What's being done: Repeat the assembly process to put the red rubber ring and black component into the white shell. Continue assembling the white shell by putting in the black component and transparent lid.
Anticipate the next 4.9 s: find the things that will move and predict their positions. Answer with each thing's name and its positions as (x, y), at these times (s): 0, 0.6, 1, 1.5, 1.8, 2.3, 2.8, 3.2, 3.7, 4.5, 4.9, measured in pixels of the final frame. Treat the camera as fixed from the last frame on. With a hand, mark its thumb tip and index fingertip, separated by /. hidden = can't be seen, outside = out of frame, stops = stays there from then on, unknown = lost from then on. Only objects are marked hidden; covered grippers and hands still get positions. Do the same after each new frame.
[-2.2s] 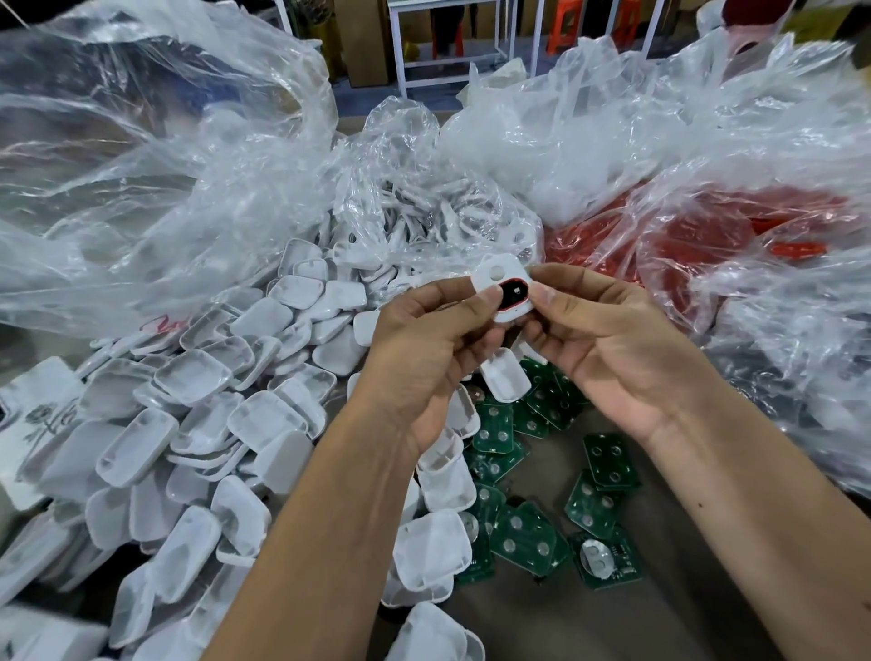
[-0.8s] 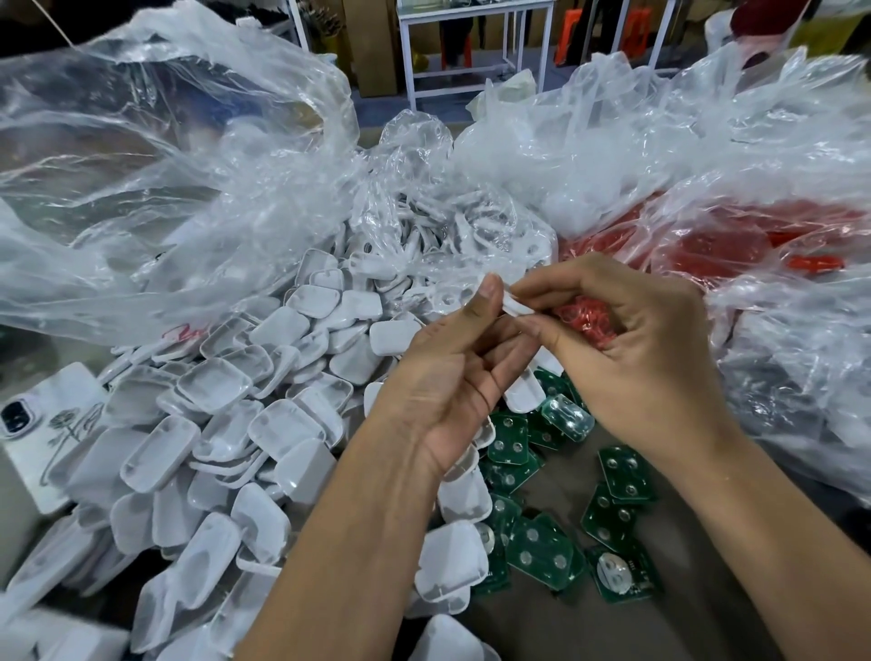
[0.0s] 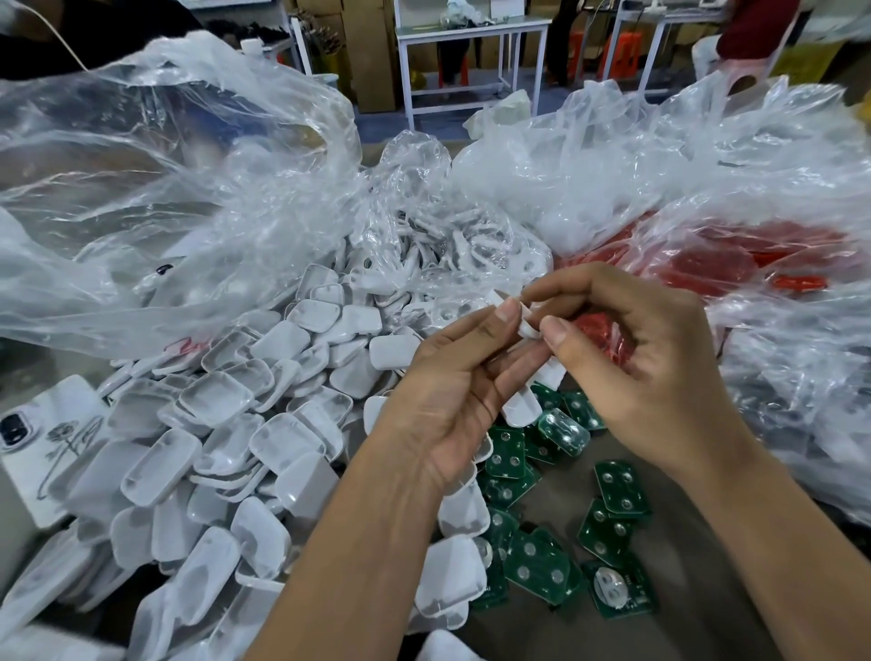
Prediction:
white shell with black insert and red ring: (517, 315) (452, 292) (445, 300) (453, 282) (459, 280) (517, 301) (515, 296) (668, 252) (672, 230) (498, 296) (494, 320)
left hand: (518, 316)/(535, 312) (453, 291)/(458, 285) (450, 290)/(451, 291) (438, 277)/(460, 265) (444, 278)/(477, 263) (506, 297)/(540, 279) (507, 292)/(536, 276) (667, 253)/(696, 240) (663, 227)/(685, 217) (482, 294)/(510, 280) (484, 322)/(493, 298)
right hand: (548, 316)/(534, 296) (449, 207)/(431, 213) (443, 262)/(423, 262) (499, 265)/(505, 259) (491, 258)/(470, 228) (656, 164)/(643, 140) (659, 147)/(637, 152) (760, 177)/(743, 167) (740, 184)/(731, 184) (581, 204)/(557, 213) (546, 328)/(549, 317)

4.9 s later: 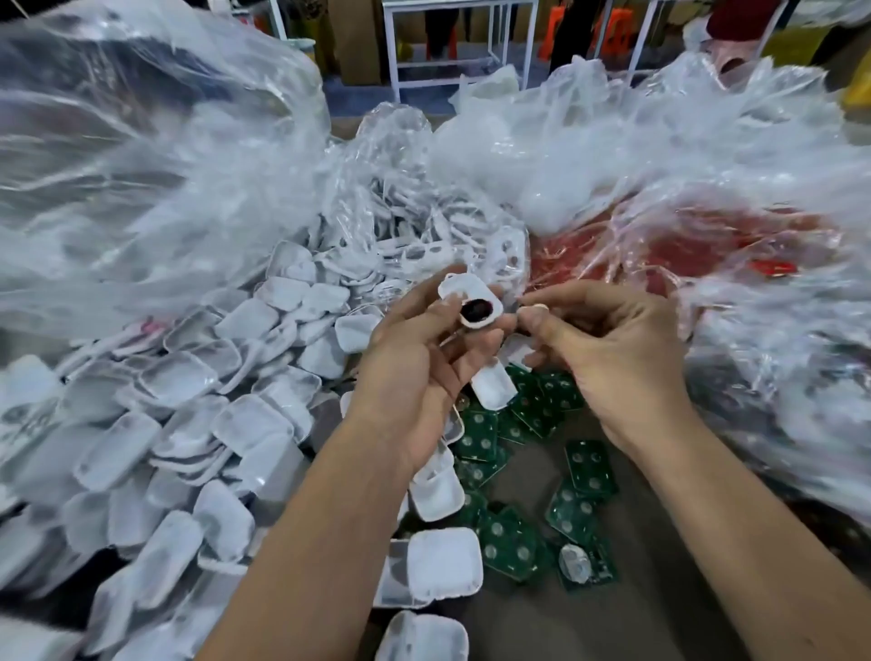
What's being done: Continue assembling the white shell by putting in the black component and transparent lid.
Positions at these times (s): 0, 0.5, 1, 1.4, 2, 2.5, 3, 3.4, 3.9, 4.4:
white shell with black insert and red ring: (470, 300) (478, 316) (481, 314) (490, 317) (510, 324) (518, 318) (522, 324) (521, 327) (525, 330) (525, 337)
left hand: (459, 303)/(469, 277) (488, 333)/(492, 289) (492, 333)/(498, 286) (493, 339)/(505, 278) (512, 340)/(519, 298) (521, 333)/(519, 283) (524, 337)/(526, 288) (525, 342)/(528, 298) (523, 347)/(533, 300) (526, 354)/(522, 318)
right hand: (521, 309)/(524, 297) (537, 305)/(521, 287) (521, 315)/(527, 289) (539, 296)/(534, 290) (537, 307)/(539, 295) (535, 297)/(535, 298) (534, 308)/(532, 308) (532, 312)/(533, 308) (527, 316)/(553, 299) (526, 324)/(532, 313)

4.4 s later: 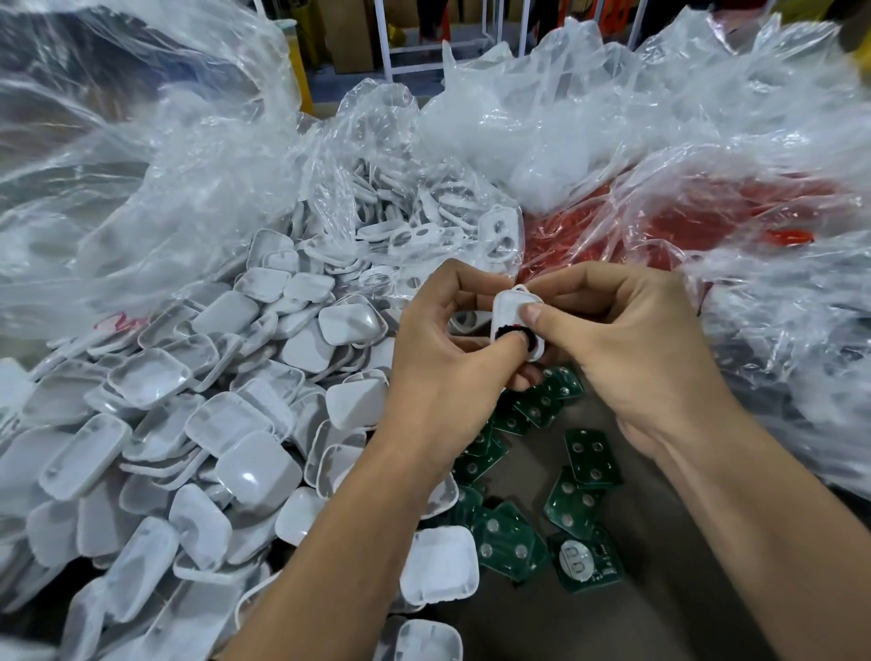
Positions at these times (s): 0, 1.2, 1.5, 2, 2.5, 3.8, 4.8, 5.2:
white shell with black insert and red ring: (517, 322) (536, 324) (563, 320) (549, 313) (506, 273) (494, 272) (446, 270) (452, 289)
small round white button: hidden hidden hidden hidden (499, 262) (482, 262) (441, 260) (449, 289)
left hand: (519, 339)/(513, 301) (496, 278)/(537, 303) (536, 304)/(579, 303) (530, 306)/(560, 288) (481, 265)/(515, 243) (465, 265)/(488, 253) (428, 261)/(465, 251) (470, 302)/(479, 263)
right hand: (519, 307)/(524, 295) (534, 315)/(541, 306) (566, 312)/(547, 300) (551, 305)/(549, 259) (562, 263)/(533, 262) (520, 251)/(512, 242) (573, 137)/(580, 121) (582, 126)/(581, 109)

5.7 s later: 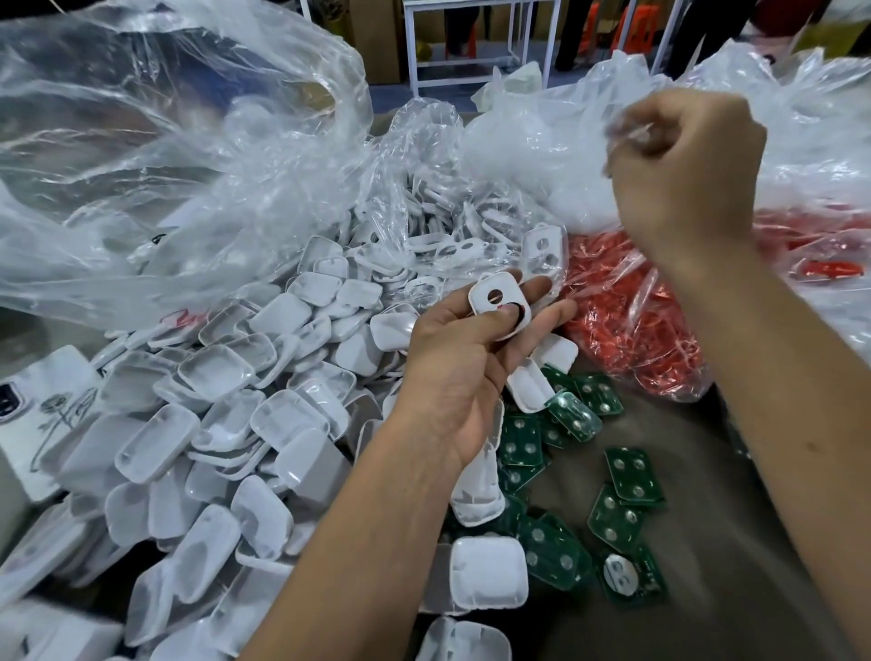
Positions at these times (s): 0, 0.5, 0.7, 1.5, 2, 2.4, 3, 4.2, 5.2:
white shell with black insert and red ring: (499, 304) (495, 315) (499, 314) (505, 328) (502, 329) (501, 329) (497, 331) (508, 337) (518, 340)
small round white button: (496, 319) (494, 334) hidden hidden hidden hidden hidden (548, 297) (551, 303)
left hand: (518, 317)/(529, 289) (475, 277)/(514, 300) (475, 275)/(521, 297) (494, 310)/(527, 290) (494, 315)/(525, 297) (495, 313)/(525, 295) (495, 317)/(523, 297) (505, 355)/(527, 309) (524, 359)/(538, 306)
right hand: (635, 137)/(616, 122) (551, 291)/(551, 280) (503, 334)/(492, 315) (508, 357)/(516, 348) (505, 359)/(501, 341) (504, 358)/(504, 344) (504, 368)/(504, 357) (552, 297)/(568, 310) (551, 308)/(554, 295)

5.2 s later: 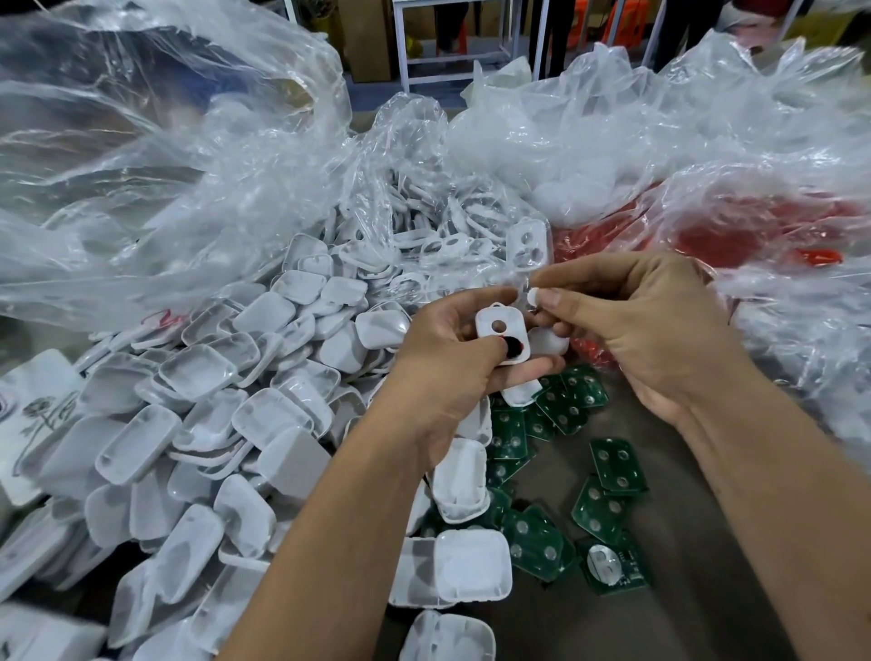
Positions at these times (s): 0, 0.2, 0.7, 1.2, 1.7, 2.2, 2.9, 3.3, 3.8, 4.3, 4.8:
white shell with black insert and red ring: (502, 334) (506, 336) (510, 336) (505, 335) (508, 338) (509, 338) (510, 340) (510, 341) (510, 342) (533, 348) (559, 323)
small round white button: (533, 296) (524, 305) (509, 315) (500, 325) (503, 326) (506, 328) (507, 329) (507, 330) hidden hidden hidden
left hand: (509, 353)/(522, 300) (512, 357)/(522, 297) (515, 355)/(519, 308) (515, 351)/(518, 306) (513, 357)/(520, 309) (515, 356)/(519, 310) (518, 356)/(521, 310) (520, 357)/(525, 314) (515, 360)/(524, 313) (531, 322)/(543, 314) (540, 317)/(577, 320)
right hand: (534, 302)/(536, 288) (524, 304)/(535, 283) (513, 312)/(507, 304) (506, 323)/(500, 316) (506, 320)/(508, 318) (508, 322)/(510, 325) (509, 322)/(512, 327) (509, 324)/(512, 328) (501, 330)/(515, 317) (516, 325)/(547, 305) (559, 311)/(560, 278)

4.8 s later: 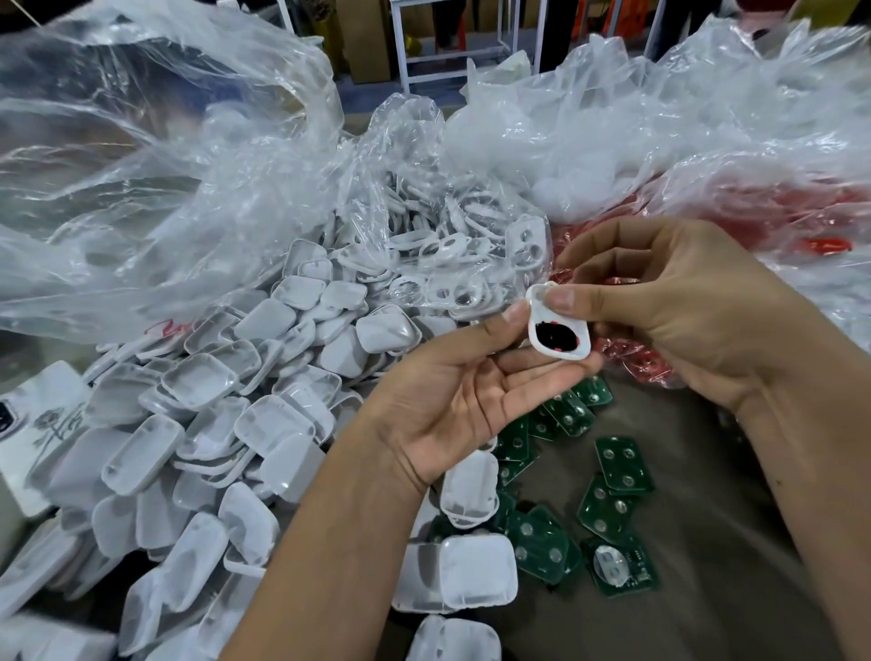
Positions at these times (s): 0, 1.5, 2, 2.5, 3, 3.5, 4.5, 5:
white shell with black insert and red ring: (558, 322) (499, 271) (465, 259) (471, 261) (471, 262) (471, 265) (537, 316) (536, 316)
translucent rectangular lid: hidden (547, 338) (547, 338) (544, 341) (547, 340) (534, 264) (544, 306) (546, 301)
left hand: (538, 317)/(577, 318) (483, 282)/(505, 253) (456, 275)/(470, 238) (465, 278)/(470, 239) (467, 279)/(468, 241) (467, 284)/(466, 242) (513, 310)/(550, 297) (513, 307)/(545, 297)
right hand: (557, 310)/(559, 276) (580, 215)/(547, 241) (549, 329)/(556, 320) (535, 343)/(546, 319) (547, 308)/(555, 306) (561, 262)/(553, 238) (546, 279)/(549, 264) (554, 268)/(557, 256)

